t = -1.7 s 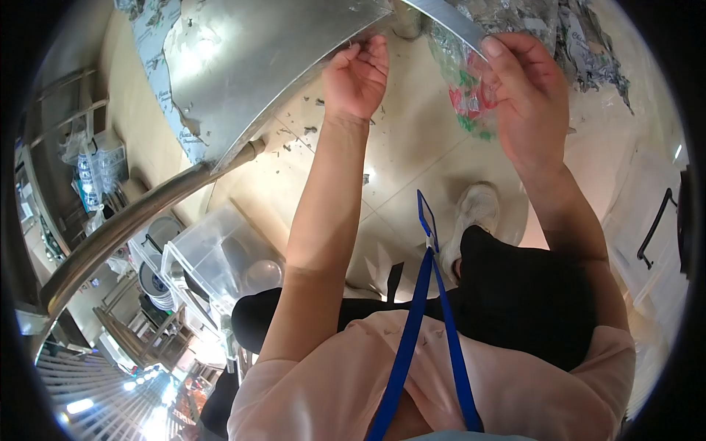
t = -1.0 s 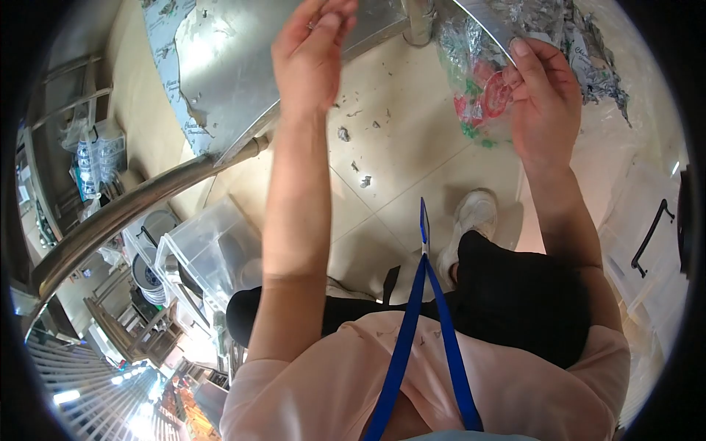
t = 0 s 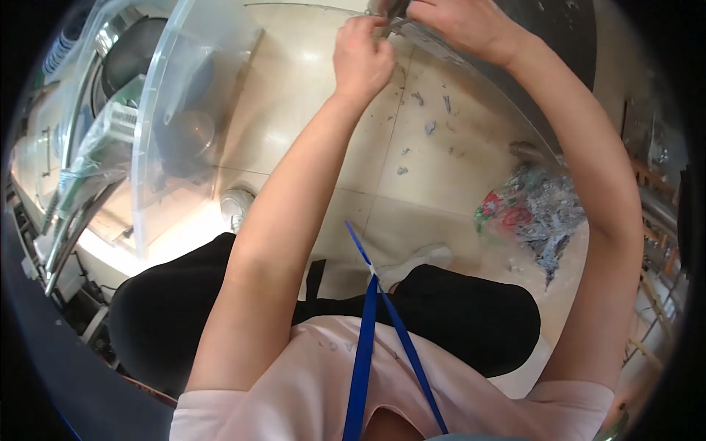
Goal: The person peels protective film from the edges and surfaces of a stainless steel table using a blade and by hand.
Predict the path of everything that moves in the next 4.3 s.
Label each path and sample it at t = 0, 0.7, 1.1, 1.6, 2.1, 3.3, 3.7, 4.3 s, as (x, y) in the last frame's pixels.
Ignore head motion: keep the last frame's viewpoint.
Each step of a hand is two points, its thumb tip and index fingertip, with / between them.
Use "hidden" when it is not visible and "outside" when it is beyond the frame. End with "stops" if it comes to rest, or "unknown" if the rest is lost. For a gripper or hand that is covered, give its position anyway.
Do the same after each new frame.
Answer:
flat metal utility blade: (394, 13) (387, 23) hidden hidden hidden (403, 37) stops
left hand: (379, 37)/(380, 21) (383, 29)/(379, 29) (385, 49)/(386, 42) (383, 58)/(384, 55) (371, 50)/(375, 49) (402, 52)/(397, 49) (403, 58)/(401, 54) (398, 59)/(396, 51)
right hand: (421, 22)/(429, 17) (408, 22)/(413, 17) (404, 47)/(409, 47) (407, 52)/(404, 41) (407, 47)/(412, 44) (434, 45)/(435, 42) stops

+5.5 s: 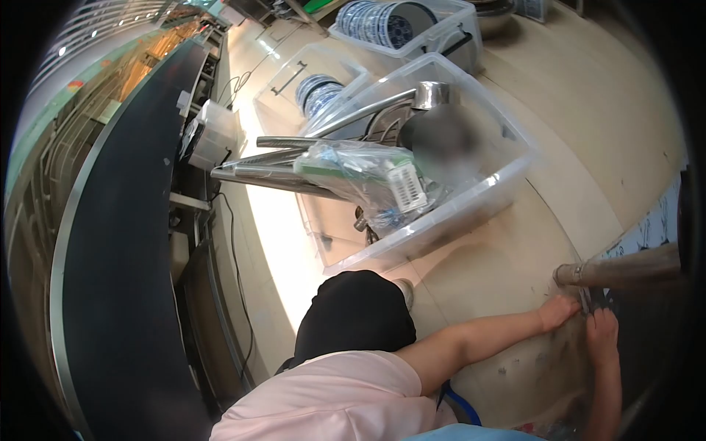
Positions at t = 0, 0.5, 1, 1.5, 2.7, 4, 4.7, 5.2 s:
flat metal utility blade: (585, 302) (583, 295) (581, 287) (581, 290) (578, 280) (582, 302) (578, 342) (584, 326)
left hand: (572, 314)/(572, 312) (569, 302)/(571, 297) (565, 297)/(567, 295) (573, 294)/(570, 292) (570, 280)/(570, 277) (572, 305)/(571, 304) (572, 328)/(571, 337) (580, 308)/(579, 313)
right hand: (591, 325)/(593, 325) (590, 316)/(591, 314) (587, 308)/(588, 302) (590, 306)/(590, 304) (587, 295)/(589, 286) (590, 319)/(588, 306) (578, 363)/(583, 356) (584, 337)/(577, 338)

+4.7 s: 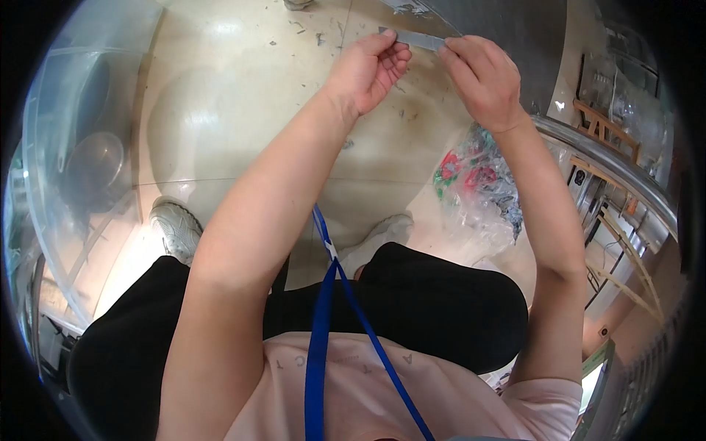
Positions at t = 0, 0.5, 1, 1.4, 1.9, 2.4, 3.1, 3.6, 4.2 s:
flat metal utility blade: (417, 40) (404, 17) (400, 11) (402, 13) (397, 10) (404, 13) (402, 22) (394, 8) (392, 4)
left hand: (385, 32)/(397, 42) (372, 4)/(377, 11) (373, 3)/(379, 13) (375, 6)/(383, 12) (385, 5)/(387, 11) (385, 5)/(386, 12) (382, 22)/(381, 25) outside/(376, 7) outside/(371, 6)
right hand: (450, 64)/(450, 49) (420, 29)/(409, 38) (423, 21)/(412, 30) (423, 14)/(417, 24) (418, 27)/(405, 32) (429, 20)/(415, 24) (423, 29)/(412, 42) (417, 18)/(400, 24) (418, 11)/(403, 20)

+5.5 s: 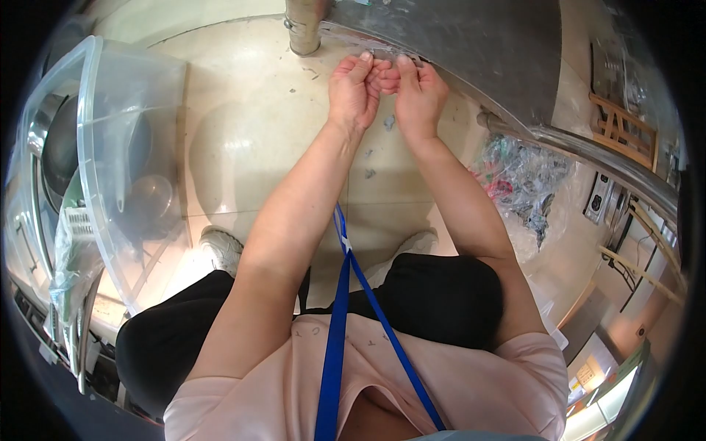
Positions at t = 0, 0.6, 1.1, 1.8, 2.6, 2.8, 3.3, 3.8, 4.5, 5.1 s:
flat metal utility blade: (383, 56) (386, 58) (383, 56) (349, 74) (358, 51) (360, 51) (361, 51) (365, 54) (377, 57) (387, 59)
left hand: (363, 54)/(370, 62) (369, 55)/(371, 57) (362, 53)/(365, 57) (329, 68)/(334, 67) (342, 46)/(344, 48) (343, 46)/(345, 51) (344, 47)/(348, 51) (348, 50)/(351, 57) (355, 55)/(365, 61) (367, 57)/(371, 64)
right hand: (402, 56)/(394, 67) (407, 65)/(395, 73) (402, 65)/(393, 69) (383, 90)/(392, 81) (388, 62)/(380, 67) (389, 59)/(379, 64) (393, 56)/(382, 62) (394, 63)/(384, 67) (393, 59)/(389, 65) (412, 64)/(406, 70)

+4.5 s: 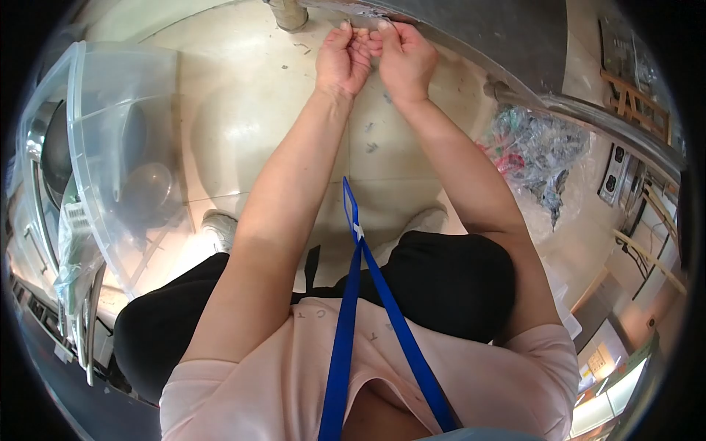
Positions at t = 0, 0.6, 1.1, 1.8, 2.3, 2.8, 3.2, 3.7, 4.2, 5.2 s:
flat metal utility blade: (365, 23) (376, 25) (361, 21) (357, 23) (367, 28) (375, 22) (354, 16) (344, 37) (415, 78) (354, 30)
left hand: (343, 24)/(354, 29) (355, 24)/(360, 31) (342, 23)/(347, 27) (348, 29)/(360, 32) (348, 34)/(358, 35) (354, 26)/(360, 30) (345, 23)/(358, 25) (296, 38)/(323, 37) (405, 49)/(405, 49) (343, 39)/(353, 46)
right hand: (381, 23)/(378, 30) (402, 27)/(397, 34) (383, 19)/(381, 28) (368, 15)/(374, 25) (384, 30)/(384, 41) (388, 24)/(386, 37) (362, 12)/(368, 25) (358, 31)/(367, 41) (437, 62)/(437, 77) (382, 40)/(373, 39)

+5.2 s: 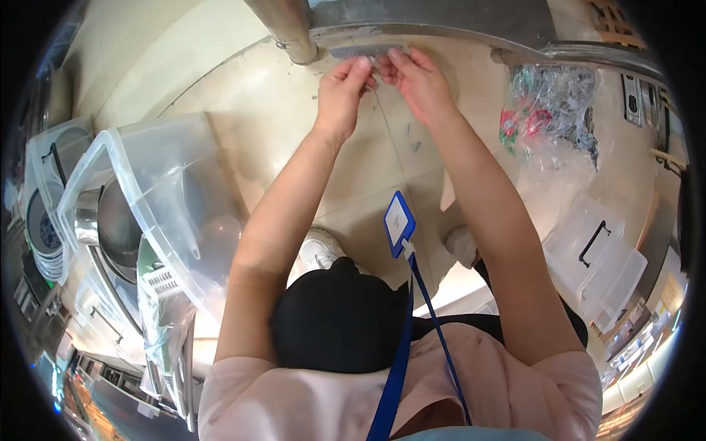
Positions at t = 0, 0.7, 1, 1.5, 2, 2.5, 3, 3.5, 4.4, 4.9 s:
flat metal utility blade: (367, 50) (356, 41) (356, 41) (358, 41) (361, 66) (410, 40) hidden hidden hidden hidden
left hand: (363, 61)/(372, 64) (344, 41)/(354, 47) (344, 38)/(353, 46) (345, 38)/(355, 48) (341, 63)/(349, 69) (340, 79)/(340, 73) (381, 42)/(409, 23) (375, 19)/(374, 15) (347, 33)/(352, 29) (349, 30)/(351, 34)
right hand: (395, 51)/(386, 52) (380, 41)/(371, 44) (379, 41)/(370, 45) (377, 40)/(369, 47) (410, 50)/(382, 66) (422, 54)/(419, 46) (400, 43)/(401, 41) (401, 39)/(407, 36) (409, 37)/(410, 24) (403, 35)/(403, 29)

